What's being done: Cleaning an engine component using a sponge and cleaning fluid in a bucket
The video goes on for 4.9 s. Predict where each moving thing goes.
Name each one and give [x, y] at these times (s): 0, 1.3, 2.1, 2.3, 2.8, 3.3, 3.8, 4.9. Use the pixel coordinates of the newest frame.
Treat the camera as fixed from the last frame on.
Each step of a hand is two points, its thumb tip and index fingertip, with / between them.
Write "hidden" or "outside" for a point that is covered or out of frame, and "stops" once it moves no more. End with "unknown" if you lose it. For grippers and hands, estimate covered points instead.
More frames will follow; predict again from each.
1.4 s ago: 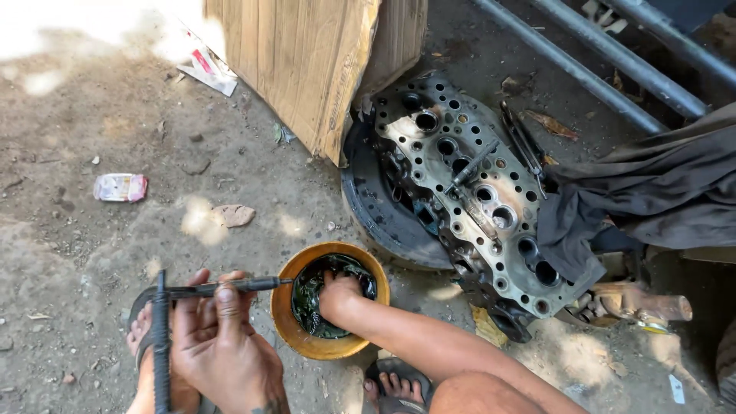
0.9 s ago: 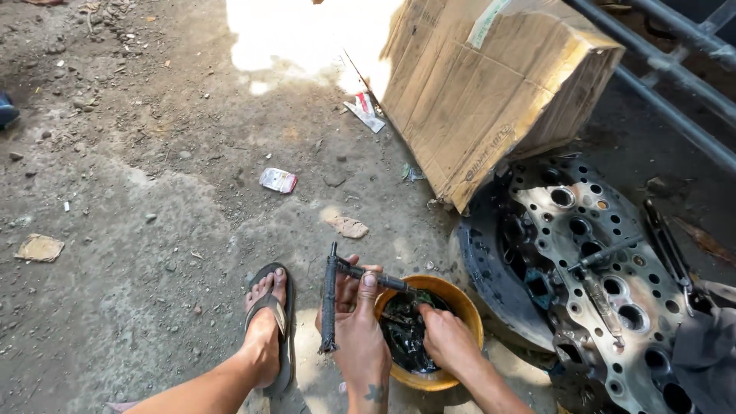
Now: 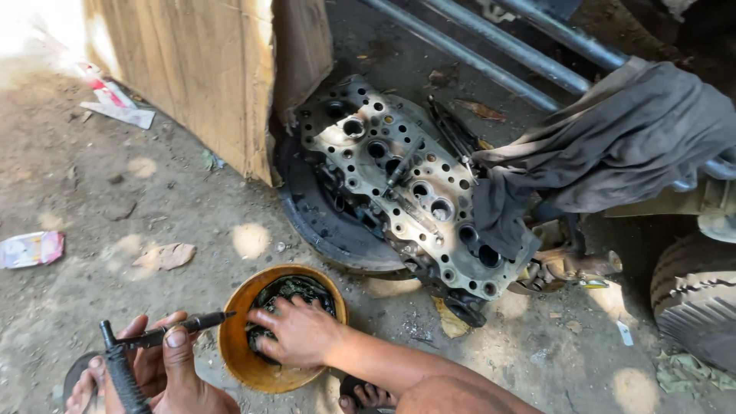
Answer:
fuel injector with black hose: [152, 337] [199, 314] [226, 308] [234, 298] [323, 180] [376, 138] stops
fuel injector with black hose: [399, 171] [399, 171] [399, 171] [399, 171] [399, 171] [399, 171] [399, 171] [218, 314]
left hand: [169, 320]/[144, 322] [232, 302]/[200, 314] [251, 301]/[218, 312] [232, 305]/[201, 303] [160, 332]/[169, 322] [170, 327]/[181, 316] [184, 319]/[194, 311] [193, 330]/[200, 314]
right hand: [255, 340]/[249, 313] [289, 300]/[291, 303] [252, 323]/[258, 310] [251, 317]/[256, 298] [352, 177]/[346, 162] [401, 122]/[389, 120] [391, 114]/[384, 115] [292, 321]/[289, 306]

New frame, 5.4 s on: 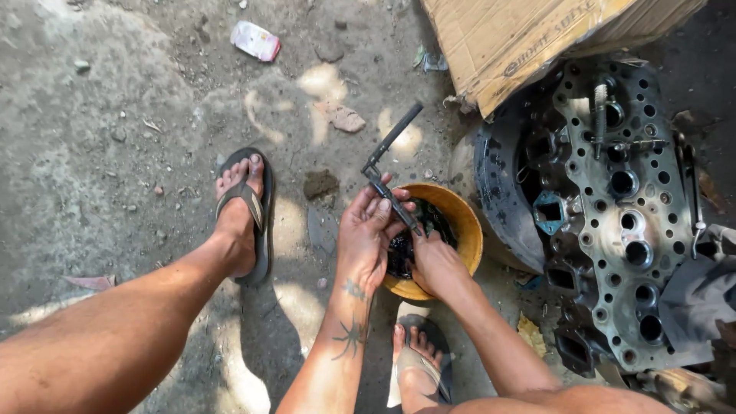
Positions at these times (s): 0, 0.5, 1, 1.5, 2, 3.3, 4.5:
fuel injector with black hose: [381, 187] [379, 188] [381, 196] [379, 199] [384, 208] [404, 211] [410, 218]
small green sponge: hidden hidden hidden [409, 229] [422, 233] [436, 224] [442, 222]
left hand: [390, 201]/[388, 176] [387, 200]/[388, 180] [391, 207]/[391, 191] [392, 204]/[404, 201] [400, 205]/[412, 209] [398, 200]/[424, 204] [412, 208]/[416, 204]
right hand: [415, 266]/[416, 231] [437, 250]/[423, 227] [439, 243]/[435, 214] [399, 236]/[406, 209] [416, 226]/[415, 217] [448, 213]/[426, 213] [448, 206]/[437, 197]

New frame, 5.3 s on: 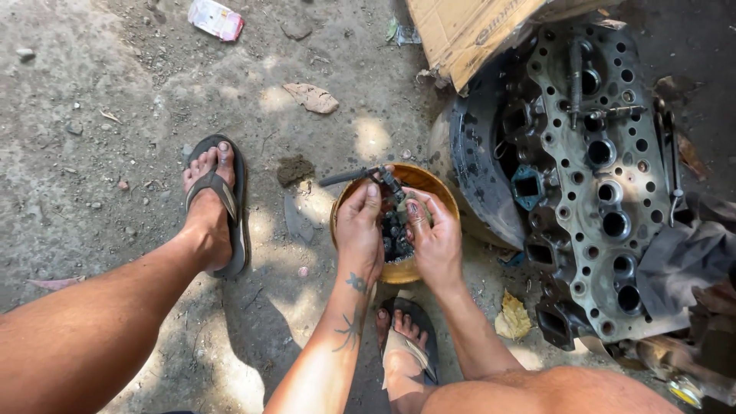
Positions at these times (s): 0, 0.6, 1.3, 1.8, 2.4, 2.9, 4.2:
fuel injector with black hose: [388, 182] [381, 189] [375, 178] [370, 193] [374, 191] [373, 187] [360, 175]
small green sponge: [408, 210] [407, 214] [407, 210] [401, 213] [414, 204] [421, 207] [435, 216]
left hand: [377, 178]/[393, 170] [371, 179]/[382, 179] [390, 179]/[395, 180] [358, 171]/[377, 175] [357, 173]/[376, 177] [349, 171]/[368, 177] [382, 172]/[370, 154]
right hand: [409, 203]/[400, 190] [414, 205]/[396, 195] [396, 203]/[396, 201] [413, 206]/[398, 191] [424, 191]/[404, 197] [429, 197]/[412, 203] [456, 199]/[427, 202]

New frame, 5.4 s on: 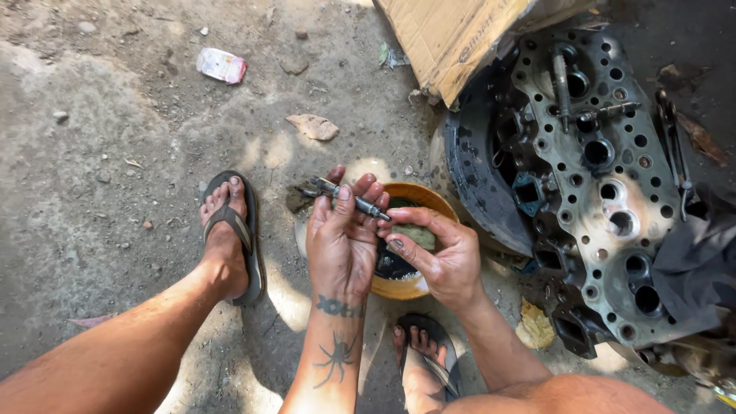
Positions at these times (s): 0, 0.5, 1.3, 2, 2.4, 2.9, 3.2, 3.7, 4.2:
fuel injector with black hose: [336, 191] [342, 179] [429, 208] [380, 196] [339, 186] [330, 206] [335, 210] [322, 214] [324, 211]
small green sponge: [414, 238] [434, 241] [495, 288] [494, 288] [464, 246] hidden hidden hidden hidden
left hand: [346, 189]/[341, 171] [374, 196]/[346, 154] [428, 217]/[440, 210] [415, 216]/[374, 185] [379, 198]/[326, 172] [354, 207]/[307, 199] [362, 212]/[316, 204] [354, 216]/[303, 207] [352, 213]/[309, 201]
right hand: [387, 239]/[392, 216] [412, 235]/[414, 225] [448, 265]/[462, 253] [451, 274]/[464, 260] [440, 231]/[437, 238] [397, 232]/[397, 227] [390, 256]/[386, 248] [379, 265]/[380, 261] [392, 276]/[388, 245]

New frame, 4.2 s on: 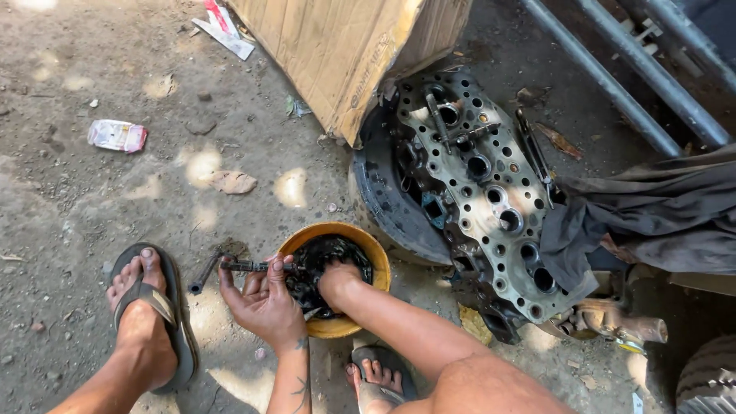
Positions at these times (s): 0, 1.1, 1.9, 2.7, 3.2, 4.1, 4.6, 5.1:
fuel injector with black hose: [244, 266] [239, 268] [236, 265] [240, 262] [237, 262] [267, 228] [257, 231] [252, 226]
thin metal scraper blade: hidden hidden hidden hidden hidden [344, 233] [358, 240] [385, 236]
left hand: [273, 261]/[226, 259] [267, 260]/[215, 266] [265, 261]/[222, 259] [268, 259]/[222, 255] [265, 257]/[218, 255] [290, 234]/[263, 220] [284, 240]/[252, 218] [286, 240]/[249, 215]
right hand: [335, 314]/[326, 284] [315, 265]/[331, 270] [322, 312]/[327, 301] [349, 291]/[352, 284] [343, 284]/[330, 268] [352, 241]/[342, 234] [365, 245]/[350, 231] [368, 240]/[361, 237]

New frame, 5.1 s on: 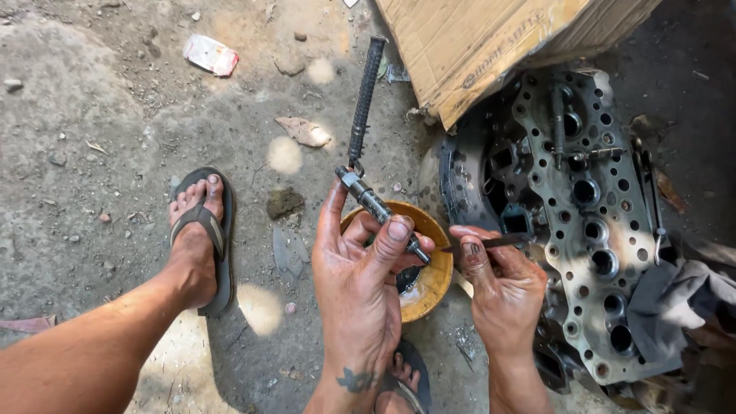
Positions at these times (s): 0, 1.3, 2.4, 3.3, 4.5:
fuel injector with black hose: [361, 191] [379, 198] [383, 198] [378, 195] [378, 194]
thin metal scraper blade: [489, 243] [455, 262] [458, 263] [450, 269] [450, 268]
left hand: [403, 220]/[353, 176] [413, 224]/[372, 184] [418, 225]/[378, 185] [416, 225]/[362, 183] [412, 226]/[370, 181]
right hand: [469, 241]/[458, 234] [462, 258]/[453, 249] [472, 260]/[467, 257] [468, 262]/[458, 263] [468, 264]/[460, 265]

